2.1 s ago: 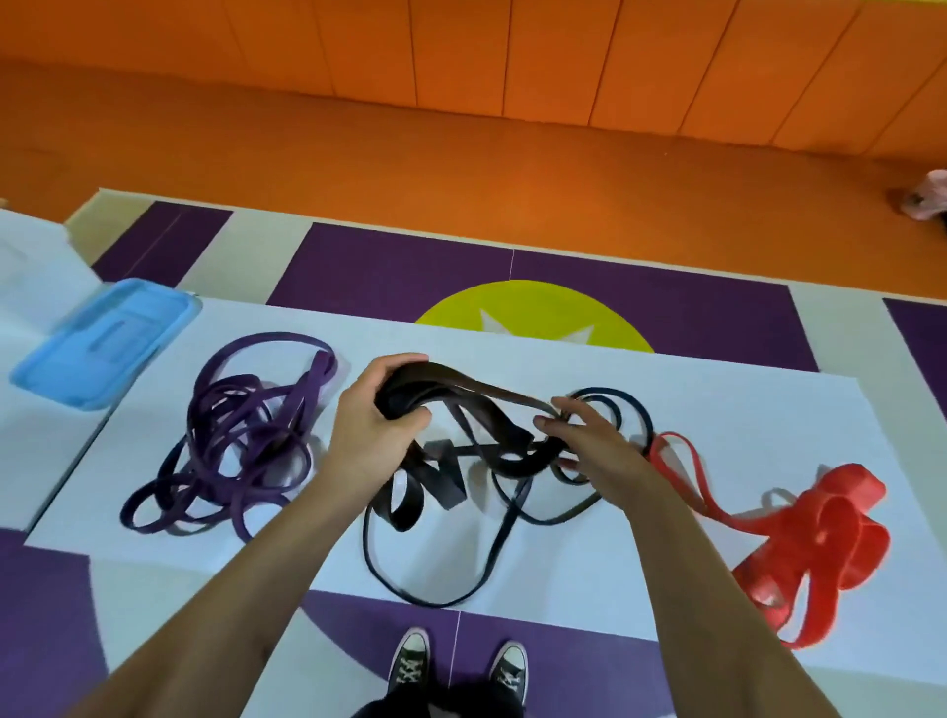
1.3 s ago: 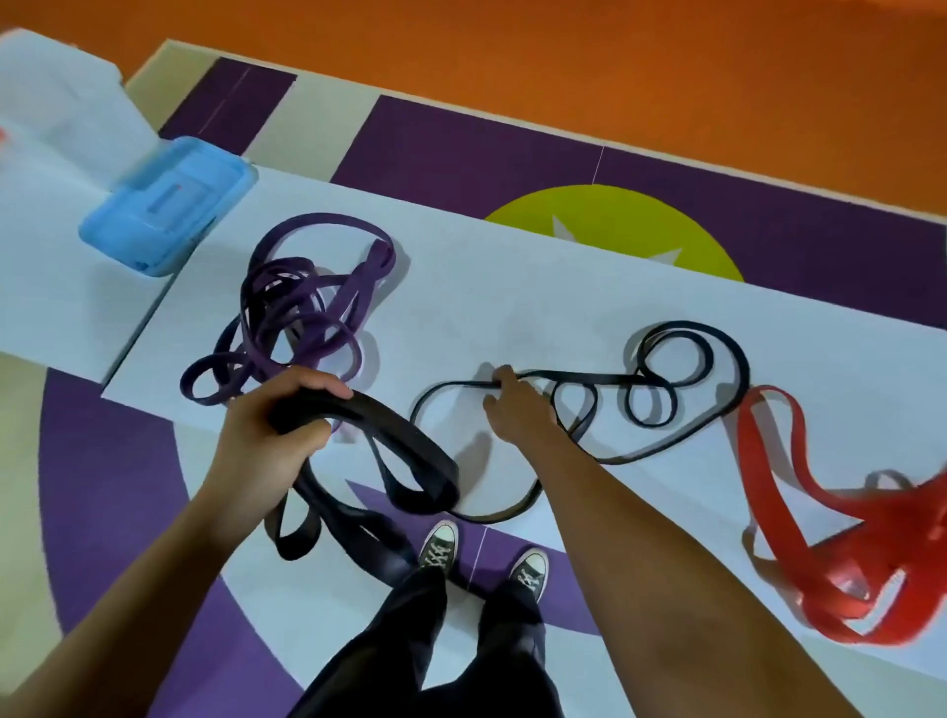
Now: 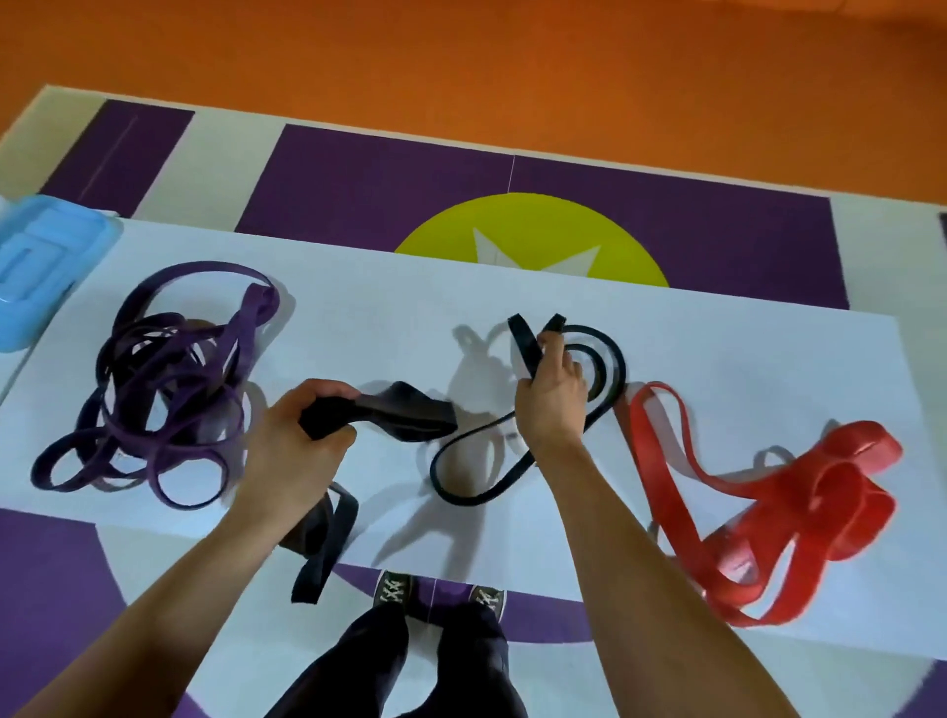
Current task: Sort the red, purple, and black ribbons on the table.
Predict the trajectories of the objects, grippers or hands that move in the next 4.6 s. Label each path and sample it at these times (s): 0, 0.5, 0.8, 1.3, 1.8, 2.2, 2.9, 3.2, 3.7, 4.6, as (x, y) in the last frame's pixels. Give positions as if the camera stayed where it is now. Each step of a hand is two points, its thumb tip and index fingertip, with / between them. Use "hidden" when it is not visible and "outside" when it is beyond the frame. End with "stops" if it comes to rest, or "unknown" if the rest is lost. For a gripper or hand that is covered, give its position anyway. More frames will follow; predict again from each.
wide black ribbon: (352, 437) (386, 429) (379, 443) (351, 436) (233, 431) outside outside outside outside outside
thin black ribbon: (545, 385) (554, 389) (553, 386) (522, 387) (358, 319) (4, 437) outside outside outside outside
left hand: (339, 435)/(359, 396) (390, 419)/(407, 386) (384, 432)/(397, 397) (347, 426)/(350, 387) (151, 453)/(103, 386) outside outside outside outside outside
right hand: (543, 389)/(545, 342) (527, 396)/(575, 340) (533, 398)/(564, 348) (528, 379)/(530, 350) (379, 324)/(363, 275) (14, 416)/outside outside outside outside outside

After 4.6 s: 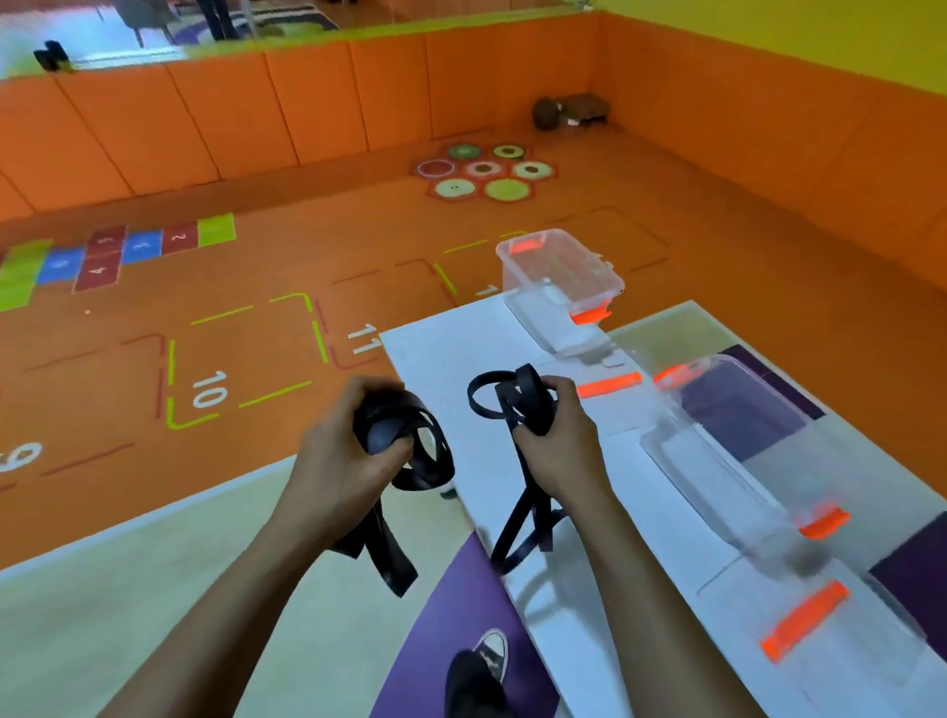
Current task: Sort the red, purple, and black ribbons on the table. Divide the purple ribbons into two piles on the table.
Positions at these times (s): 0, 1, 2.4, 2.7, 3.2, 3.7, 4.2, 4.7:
wide black ribbon: (397, 466) (461, 337) (448, 340) (445, 339) (445, 339) hidden hidden hidden
thin black ribbon: (522, 444) (504, 324) (472, 346) (472, 349) (472, 349) hidden hidden hidden
left hand: (402, 443)/(409, 395) (455, 285)/(460, 271) (445, 317)/(458, 316) (458, 323)/(468, 333) (493, 450)/(518, 450) outside outside unknown
right hand: (524, 430)/(533, 388) (493, 307)/(514, 289) (470, 331)/(493, 323) (475, 353)/(498, 346) (496, 494)/(543, 506) outside unknown

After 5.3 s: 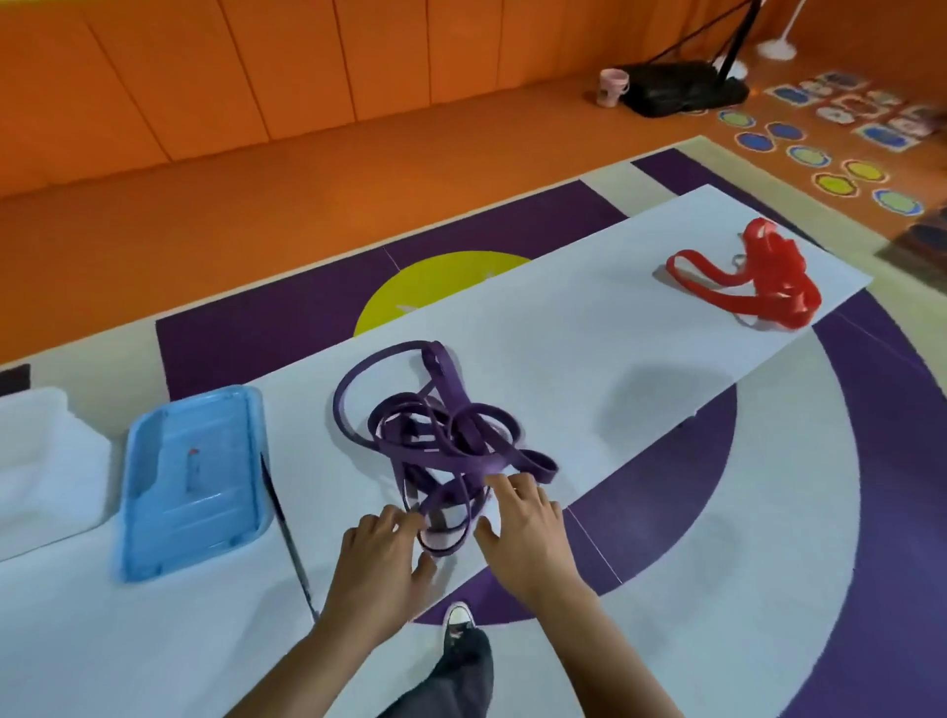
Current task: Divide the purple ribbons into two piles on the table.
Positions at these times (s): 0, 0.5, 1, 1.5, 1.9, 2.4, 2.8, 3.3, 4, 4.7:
large bunch of purple ribbon: (432, 437) (421, 436) (425, 446) (443, 419) (430, 426) (383, 455) (403, 444) (401, 472) (399, 462) (411, 467)
small bunch of purple ribbon: hidden hidden hidden hidden hidden (498, 426) (553, 378) (524, 412) (516, 418) (523, 423)
left hand: (432, 545)/(429, 512) (475, 469)/(401, 453) (457, 484)/(432, 485) (458, 434)/(443, 439) (457, 432)/(430, 435) (362, 450)/(354, 455) (399, 427)/(387, 429) (446, 496)/(426, 501) (458, 506)/(433, 503) (456, 531)/(428, 528)
right hand: (481, 518)/(486, 475) (479, 431)/(480, 395) (463, 436)/(457, 421) (510, 414)/(501, 406) (465, 364)/(469, 383) (504, 417)/(486, 408) (599, 282)/(586, 258) (534, 429)/(515, 378) (536, 410)/(508, 376) (559, 418)/(531, 381)

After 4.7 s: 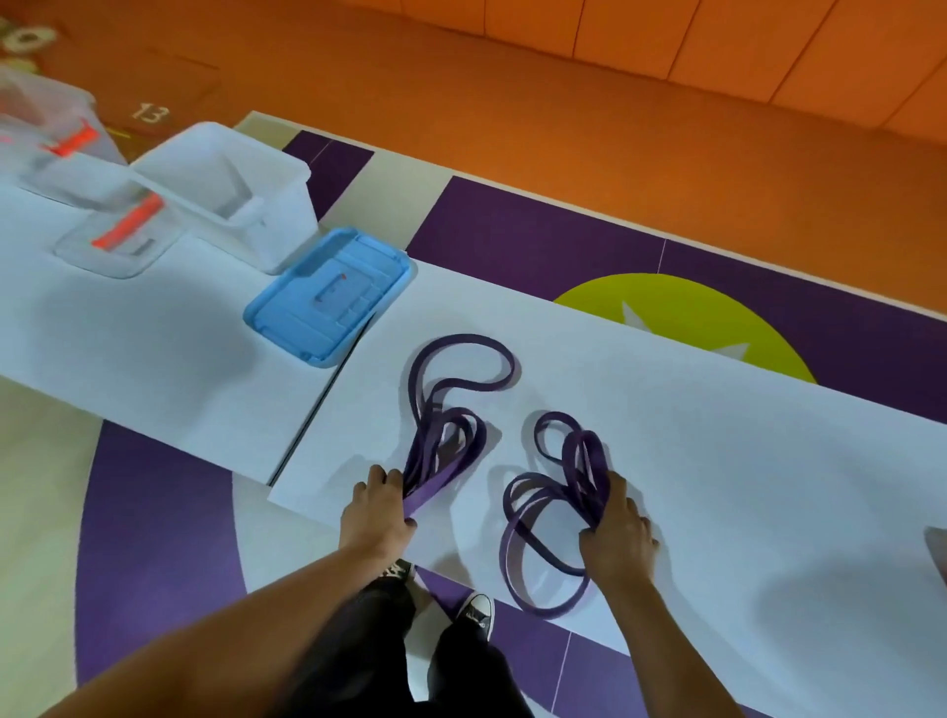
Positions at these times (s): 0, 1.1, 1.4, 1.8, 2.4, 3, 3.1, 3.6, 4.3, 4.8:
large bunch of purple ribbon: (447, 429) outside outside outside outside outside outside outside outside outside
small bunch of purple ribbon: (559, 500) (247, 384) (114, 397) outside outside (42, 252) (53, 257) (67, 262) stops
left hand: (412, 511)/(398, 484) outside outside outside outside outside outside outside outside outside
right hand: (597, 536)/(610, 477) (202, 380)/(193, 348) (23, 392)/(13, 360) outside outside outside outside outside/(13, 202) outside outside

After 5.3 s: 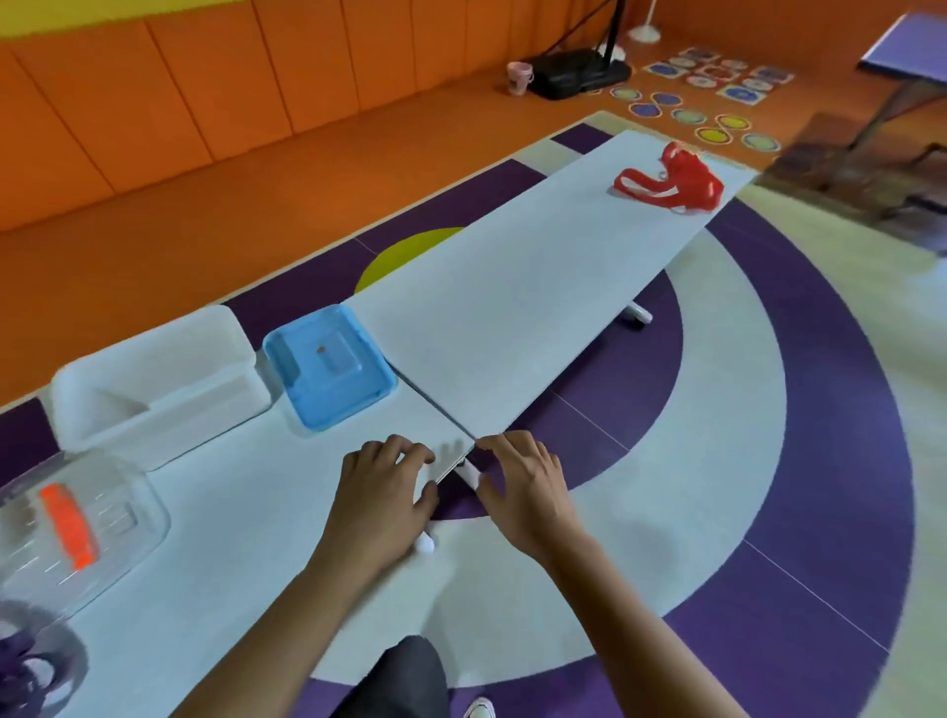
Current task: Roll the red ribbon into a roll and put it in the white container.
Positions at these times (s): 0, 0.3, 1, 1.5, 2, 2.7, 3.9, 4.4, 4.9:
red ribbon: (678, 181) (678, 181) (678, 181) (678, 181) (678, 181) (677, 184) (669, 172) (653, 261) (550, 325)
left hand: (427, 487)/(426, 468) (526, 380)/(522, 367) (679, 239)/(675, 235) (728, 209)/(720, 210) (741, 155)/(711, 157) (692, 193)/(675, 195) (675, 173)/(666, 169) (674, 280)/(672, 271) (560, 341)/(557, 335)
right hand: (485, 479)/(480, 447) (570, 388)/(564, 364) (715, 241)/(711, 231) (762, 187)/(754, 181) (743, 160)/(736, 156) (691, 172)/(673, 171) (676, 166)/(663, 165) (652, 247)/(640, 246) (543, 305)/(531, 308)

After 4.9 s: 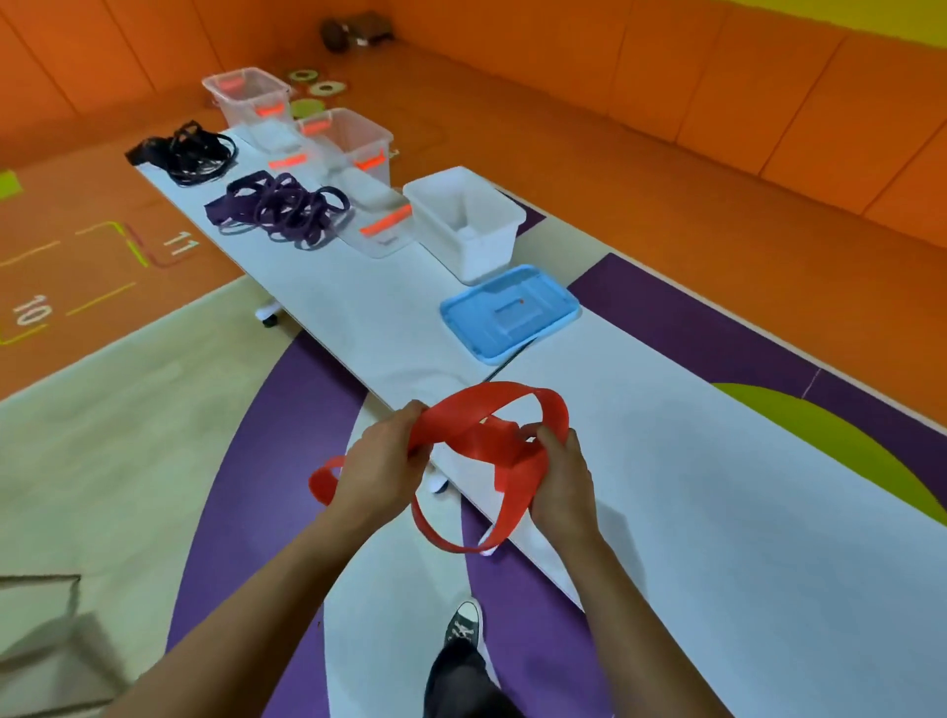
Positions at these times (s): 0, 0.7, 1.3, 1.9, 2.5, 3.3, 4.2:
red ribbon: (481, 449) (445, 324) (414, 304) (401, 294) (388, 290) (375, 254) (408, 222)
left hand: (425, 435)/(431, 429) (401, 293)/(397, 286) (377, 267)/(373, 254) (348, 221)/(352, 219) (330, 230)/(329, 222) (332, 163)/(354, 161) (309, 109)/(322, 97)
right hand: (529, 452)/(517, 434) (489, 348)/(479, 317) (466, 345)/(444, 299) (452, 323)/(421, 310) (513, 327)/(492, 309) (336, 245)/(387, 223) (504, 331)/(525, 292)

